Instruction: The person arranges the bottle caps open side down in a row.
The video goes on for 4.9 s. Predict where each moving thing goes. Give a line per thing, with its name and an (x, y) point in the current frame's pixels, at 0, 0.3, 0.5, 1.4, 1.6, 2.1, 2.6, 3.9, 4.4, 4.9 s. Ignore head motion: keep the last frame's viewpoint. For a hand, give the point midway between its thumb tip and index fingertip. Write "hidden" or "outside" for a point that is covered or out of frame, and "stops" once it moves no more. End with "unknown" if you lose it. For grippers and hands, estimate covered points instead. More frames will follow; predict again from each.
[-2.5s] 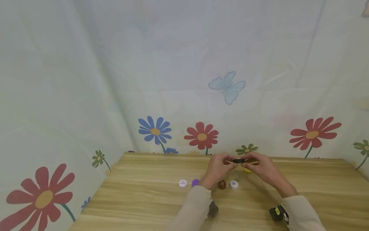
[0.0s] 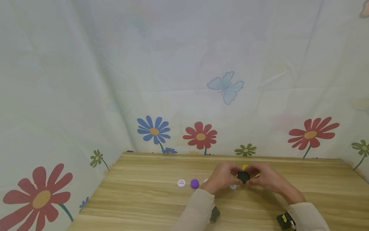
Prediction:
large black bottle cap: (243, 176) (244, 179) (244, 181) (245, 183) stops
left hand: (237, 176) (237, 179) (237, 180) (237, 182) (237, 182) (237, 182) (238, 171) (239, 166) stops
right hand: (239, 177) (240, 179) (241, 180) (242, 183) (242, 183) (242, 183) (243, 168) (241, 167) (242, 167) (242, 163)

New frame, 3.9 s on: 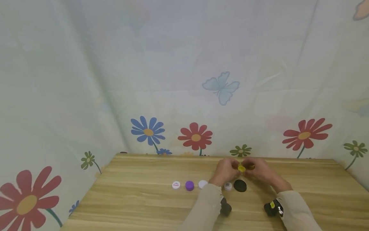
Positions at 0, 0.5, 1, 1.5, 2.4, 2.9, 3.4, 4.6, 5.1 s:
lemon yellow bottle cap: (242, 168) (242, 168) (242, 166) (242, 167) (247, 167) (248, 169) (248, 172) (251, 182) (251, 184)
left hand: (234, 167) (235, 167) (236, 166) (237, 166) (241, 167) (243, 167) (243, 171) (245, 181) (246, 182)
right hand: (237, 168) (237, 168) (238, 164) (237, 165) (242, 168) (244, 166) (243, 171) (248, 182) (249, 182)

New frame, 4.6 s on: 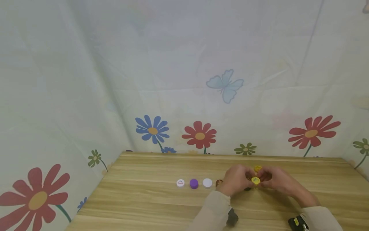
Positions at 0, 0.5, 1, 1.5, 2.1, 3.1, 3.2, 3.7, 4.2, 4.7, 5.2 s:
left hand: (250, 179) (250, 181) (251, 181) (250, 172) (248, 167) (250, 166) (251, 165) (251, 164) (252, 168) (253, 168) (254, 170)
right hand: (252, 181) (253, 181) (253, 182) (255, 175) (257, 166) (255, 166) (254, 165) (254, 164) (255, 167) (257, 167) (257, 170)

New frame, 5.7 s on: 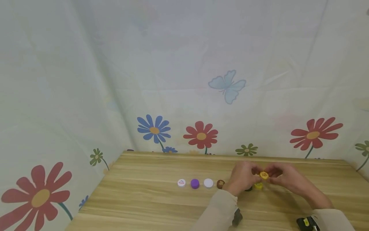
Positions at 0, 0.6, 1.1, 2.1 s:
orange-yellow bottle cap: (264, 175) (266, 179) (267, 181) (267, 184)
left hand: (257, 173) (259, 178) (260, 180) (261, 182)
right hand: (259, 175) (262, 179) (262, 181) (263, 183)

